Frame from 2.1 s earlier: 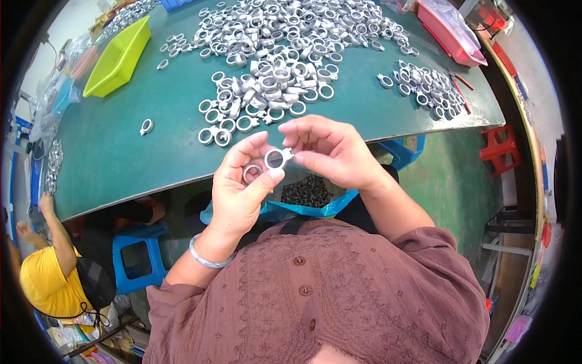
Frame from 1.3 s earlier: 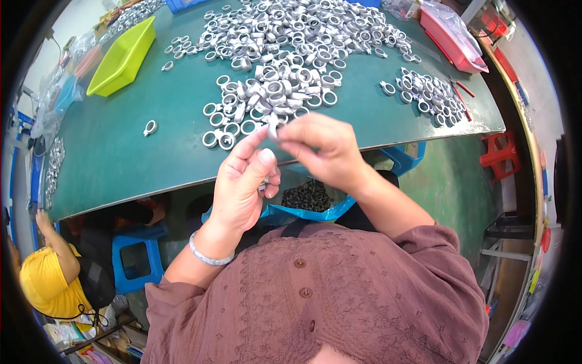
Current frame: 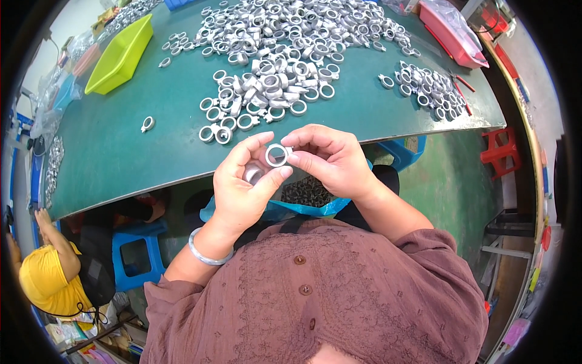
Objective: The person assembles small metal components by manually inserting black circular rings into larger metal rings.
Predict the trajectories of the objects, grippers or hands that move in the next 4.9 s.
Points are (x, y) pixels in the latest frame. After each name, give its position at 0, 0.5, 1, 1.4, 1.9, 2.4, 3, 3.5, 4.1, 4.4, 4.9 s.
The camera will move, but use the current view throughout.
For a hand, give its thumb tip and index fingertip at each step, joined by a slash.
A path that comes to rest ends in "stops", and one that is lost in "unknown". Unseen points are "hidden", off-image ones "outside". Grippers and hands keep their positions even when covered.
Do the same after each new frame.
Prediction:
silver metal ring with tab: hidden hidden hidden hidden (277, 122) (273, 154) (280, 158) (281, 159) (283, 163) (272, 175) (260, 175)
silver metal ring with tab: (276, 111) (276, 111) (276, 111) (276, 111) (276, 111) (276, 111) (276, 111) (276, 111) (276, 111) (278, 118) (274, 148)
left hand: (286, 170)/(270, 135) (284, 170)/(274, 138) (284, 177)/(272, 142) (292, 190)/(294, 168) (263, 149)/(271, 136) (255, 153)/(280, 139) (268, 164)/(278, 138) (260, 159)/(274, 138) (280, 179)/(270, 142) (266, 169)/(277, 150) (265, 151)/(274, 137)
right hand: (292, 157)/(285, 144) (298, 159)/(291, 136) (302, 157)/(293, 128) (294, 111)/(292, 100) (294, 121)/(290, 113) (291, 158)/(285, 133) (294, 168)/(290, 146) (296, 160)/(293, 151) (307, 147)/(300, 134) (290, 127)/(286, 115) (287, 155)/(283, 151)

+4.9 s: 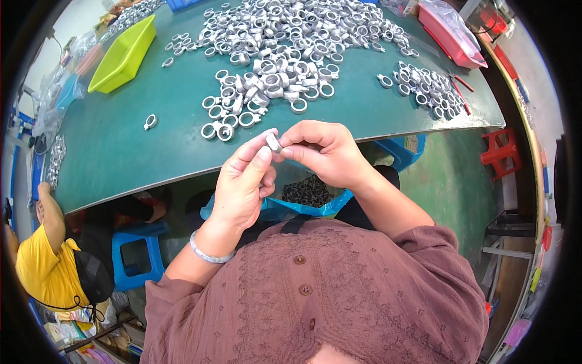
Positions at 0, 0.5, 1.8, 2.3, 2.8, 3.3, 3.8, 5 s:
silver metal ring with tab: (260, 171) (248, 172) hidden hidden hidden hidden hidden hidden
silver metal ring with tab: (274, 143) (273, 160) (285, 162) (278, 162) hidden hidden hidden hidden
silver metal ring with tab: (299, 105) (299, 105) (299, 105) (298, 105) (301, 125) (279, 153) (284, 160) (289, 163)
left hand: (266, 148)/(274, 134) (271, 157)/(271, 150) (276, 165)/(281, 145) (280, 180)/(268, 144) (291, 189)/(291, 168) (286, 164)/(282, 140) (288, 171)/(283, 143) (292, 176)/(276, 137)
right hand: (287, 151)/(283, 147) (291, 168)/(285, 156) (300, 167)/(291, 144) (309, 119)/(305, 107) (309, 134)/(309, 130) (296, 162)/(294, 149) (297, 170)/(296, 153) (307, 162)/(297, 137)

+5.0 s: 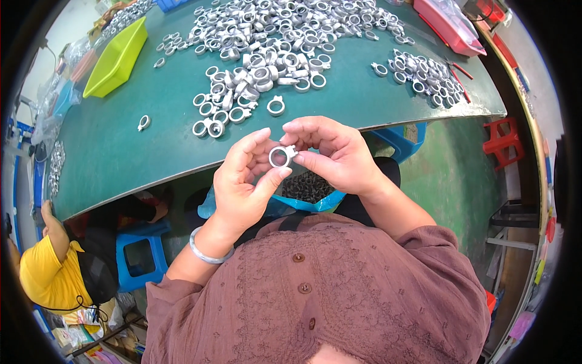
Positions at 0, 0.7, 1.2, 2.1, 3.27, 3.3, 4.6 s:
silver metal ring with tab: (279, 157) (260, 174) (257, 173) (252, 172) (250, 174) (250, 175) hidden
silver metal ring with tab: (276, 106) (276, 107) (271, 144) (274, 153) (276, 159) (276, 159) hidden
left hand: (284, 171)/(266, 131) (256, 155)/(269, 149) (265, 148)/(279, 140) (280, 163)/(273, 142) (283, 172)/(263, 135) (283, 172)/(263, 134) (276, 164)/(279, 149)
right hand: (299, 156)/(288, 131) (277, 115)/(287, 100) (282, 157)/(279, 131) (291, 159)/(284, 142) (295, 158)/(284, 135) (295, 158)/(284, 134) (275, 104)/(277, 98)

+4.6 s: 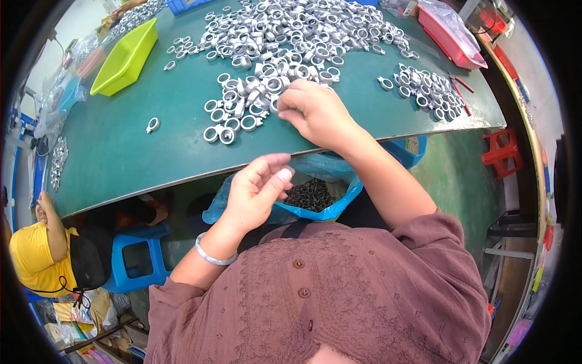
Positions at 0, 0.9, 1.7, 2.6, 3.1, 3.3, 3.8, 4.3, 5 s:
silver metal ring with tab: (276, 105) (284, 156) (290, 161) (280, 170) (259, 191) (263, 188) (265, 188) (267, 189) (258, 181)
silver metal ring with tab: hidden hidden hidden hidden (276, 108) (280, 144) (283, 161) stops
left hand: (285, 172)/(288, 158) (281, 164)/(280, 140) (270, 158)/(284, 148) (277, 173)/(281, 149) (257, 151)/(276, 147) (263, 147)/(282, 146) (271, 157)/(277, 162) (269, 155)/(276, 155) (285, 177)/(268, 140)
right hand: (286, 113)/(288, 108) (293, 170)/(295, 150) (306, 159)/(298, 147) (294, 111)/(287, 93) (282, 120)/(276, 100) (292, 155)/(286, 132) (294, 171)/(288, 149) (300, 163)/(293, 145) (304, 168)/(293, 132)

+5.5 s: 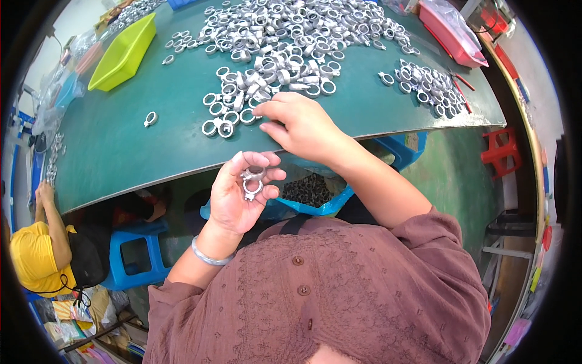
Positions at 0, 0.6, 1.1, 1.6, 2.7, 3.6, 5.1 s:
silver metal ring with tab: (252, 187) (257, 185) (265, 191) (265, 190) (269, 189) hidden hidden
silver metal ring with tab: (255, 171) (259, 178) (268, 184) (269, 181) (273, 180) hidden hidden
silver metal ring with tab: (247, 116) (268, 156) (276, 163) (279, 156) (289, 157) (293, 158) hidden
left hand: (235, 151)/(264, 156) (257, 150)/(270, 149) (266, 156)/(280, 153) (266, 155)/(279, 154) (271, 156)/(284, 152) (286, 168)/(283, 143) (300, 187)/(297, 170)
right hand: (266, 127)/(258, 113) (288, 162)/(279, 158) (290, 171)/(286, 152) (294, 163)/(291, 148) (302, 155)/(294, 148) (306, 166)/(298, 140) (303, 92)/(303, 84)

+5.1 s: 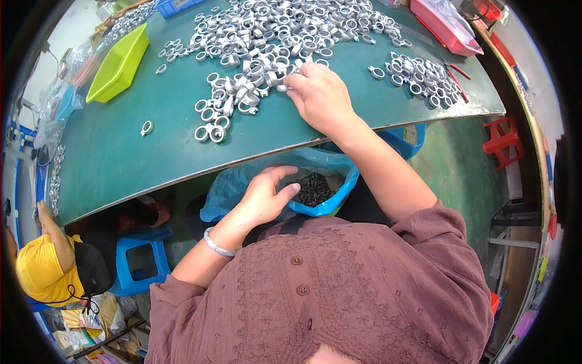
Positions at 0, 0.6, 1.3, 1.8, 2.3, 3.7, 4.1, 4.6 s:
silver metal ring with tab: hidden (273, 150) (271, 156) (273, 154) (273, 163) hidden (255, 173) (254, 176)
silver metal ring with tab: hidden hidden hidden hidden hidden (278, 147) (273, 153) (272, 161)
left hand: (295, 187)/(292, 170) (258, 146)/(277, 144) (260, 157)/(278, 139) (267, 163)/(263, 131) (277, 173)/(264, 135) (276, 155)/(277, 136) (283, 164)/(269, 143) (284, 168)/(268, 150)
right hand: (292, 93)/(291, 85) (283, 154)/(277, 136) (286, 164)/(284, 150) (290, 161)/(284, 146) (295, 163)/(290, 154) (282, 163)/(274, 134) (293, 164)/(281, 142) (288, 166)/(282, 151)

